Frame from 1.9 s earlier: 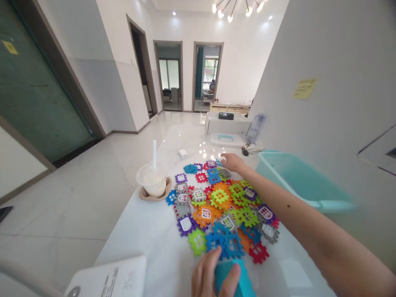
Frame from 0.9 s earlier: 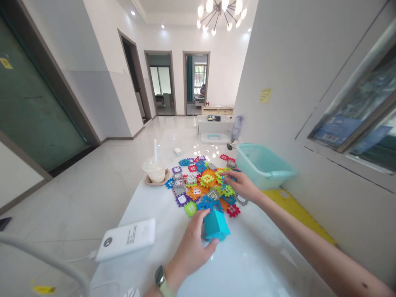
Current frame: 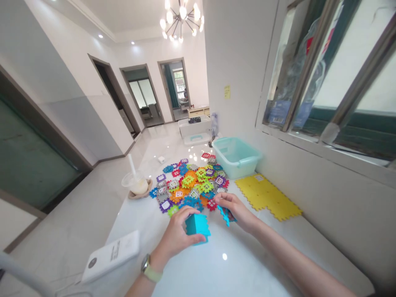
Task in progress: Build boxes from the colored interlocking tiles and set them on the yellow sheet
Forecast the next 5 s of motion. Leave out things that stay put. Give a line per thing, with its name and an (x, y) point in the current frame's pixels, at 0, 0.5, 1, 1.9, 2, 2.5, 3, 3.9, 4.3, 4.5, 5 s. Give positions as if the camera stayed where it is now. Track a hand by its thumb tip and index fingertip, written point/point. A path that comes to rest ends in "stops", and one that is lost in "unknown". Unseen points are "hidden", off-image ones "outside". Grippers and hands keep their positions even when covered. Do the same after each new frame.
teal tile box: (197, 226) (193, 236) (194, 231) (194, 228) (194, 227) (194, 226) (190, 226) (187, 223) (189, 223) (192, 226) (190, 221)
small teal tiles: (225, 214) (219, 230) (216, 223) (206, 212) (205, 213) (205, 217) (206, 220) (203, 213) (200, 230) (202, 232) (203, 232)
left hand: (208, 237)/(201, 213) (198, 239)/(199, 226) (197, 231)/(197, 227) (206, 244)/(198, 214) (207, 244)/(199, 213) (203, 238)/(197, 210) (194, 241)/(192, 212) (193, 223)/(186, 206) (194, 226)/(188, 211) (195, 229)/(193, 214) (197, 232)/(191, 205)
right hand: (215, 198)/(217, 202) (204, 222)/(205, 224) (207, 208)/(208, 214) (206, 213)/(207, 209) (205, 215)/(205, 213) (201, 217)/(202, 218) (206, 216)/(211, 220) (204, 211)/(202, 205) (194, 224)/(197, 216) (195, 224)/(199, 215) (196, 221)/(198, 212)

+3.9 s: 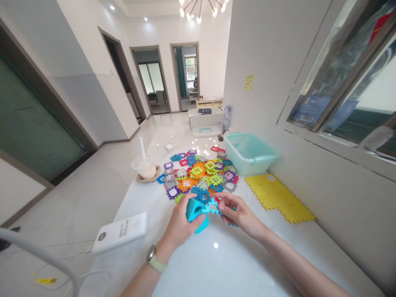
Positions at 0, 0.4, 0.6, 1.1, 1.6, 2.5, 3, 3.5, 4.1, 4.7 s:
teal tile box: (197, 214) (200, 215) (203, 218) (201, 213) (201, 214) (206, 213) (206, 219) (205, 225) stops
small teal tiles: (215, 207) (211, 223) (213, 225) (213, 225) (214, 226) (226, 234) (227, 236) (233, 216) (233, 211) (208, 212)
left hand: (203, 215)/(196, 197) (202, 218)/(198, 202) (203, 221)/(203, 207) (204, 224)/(201, 197) (202, 225)/(204, 200) (199, 203)/(196, 200) (191, 198)/(196, 198) stops
right hand: (217, 206)/(213, 199) (205, 217)/(207, 209) (208, 217)/(210, 208) (208, 214)/(207, 205) (209, 217)/(206, 200) (208, 214)/(205, 209) (208, 226)/(204, 214) (225, 212)/(223, 209) (225, 206)/(216, 198) (207, 213)/(208, 209)

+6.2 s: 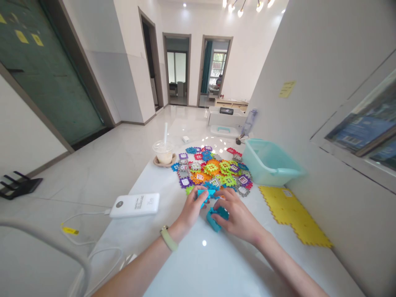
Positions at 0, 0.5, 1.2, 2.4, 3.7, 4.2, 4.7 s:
teal tile box: (217, 219) (216, 217) (216, 217) (218, 219) (221, 222) (218, 216) (219, 210)
small teal tiles: (221, 211) (227, 202) (223, 202) hidden hidden hidden hidden
left hand: (209, 191)/(207, 192) (207, 189)/(204, 190) (208, 190)/(205, 190) (209, 191)/(206, 192) (212, 196)/(209, 194) (214, 199)/(209, 193) (209, 193)/(205, 190)
right hand: (215, 216)/(214, 214) (231, 199)/(228, 194) (225, 203)/(226, 199) (221, 215)/(213, 209) (220, 221)/(216, 221) (223, 234)/(215, 206) (218, 211)/(221, 202)

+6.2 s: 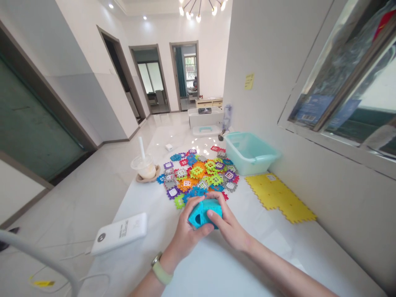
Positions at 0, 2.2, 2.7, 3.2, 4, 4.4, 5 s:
teal tile box: (207, 213) (266, 182) (262, 178) (266, 178) stops
blue window tile: hidden (189, 200) (189, 200) (189, 200) (192, 206) (195, 207) (200, 216)
blue window tile: hidden (202, 195) (202, 195) (202, 195) (214, 208) (217, 198) (212, 214)
right hand: (208, 210)/(207, 199) (278, 187)/(273, 172) (268, 178)/(267, 173) (229, 194)/(226, 187) (216, 203)/(210, 201) (218, 196)/(213, 191) (212, 224)/(206, 210)

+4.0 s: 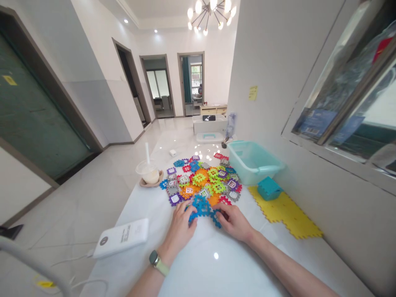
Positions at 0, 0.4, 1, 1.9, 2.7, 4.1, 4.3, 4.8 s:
blue window tile: (194, 214) (196, 215) (201, 224) (201, 231) stops
blue window tile: (216, 217) (219, 207) (214, 224) (213, 224) (213, 227) stops
left hand: (193, 218)/(198, 214) (198, 222)/(200, 207) (202, 233)/(207, 213) (201, 237)/(212, 215) (204, 236)/(213, 220) stops
right hand: (217, 212)/(212, 210) (220, 205)/(215, 199) (214, 234)/(208, 219) (216, 220)/(210, 215) (215, 226)/(208, 222) stops

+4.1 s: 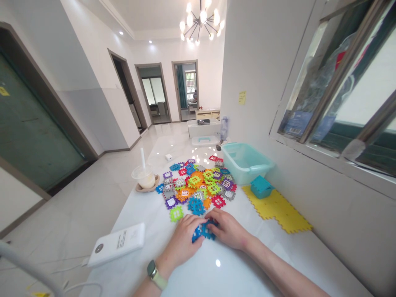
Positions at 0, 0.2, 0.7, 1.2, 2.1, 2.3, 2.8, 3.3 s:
left hand: (201, 238)/(209, 221) (201, 237)/(209, 222) (202, 238)/(209, 222) (202, 237)/(209, 223) (202, 237)/(210, 225) (202, 237)/(210, 226) (203, 237)/(211, 228) (200, 238)/(200, 215)

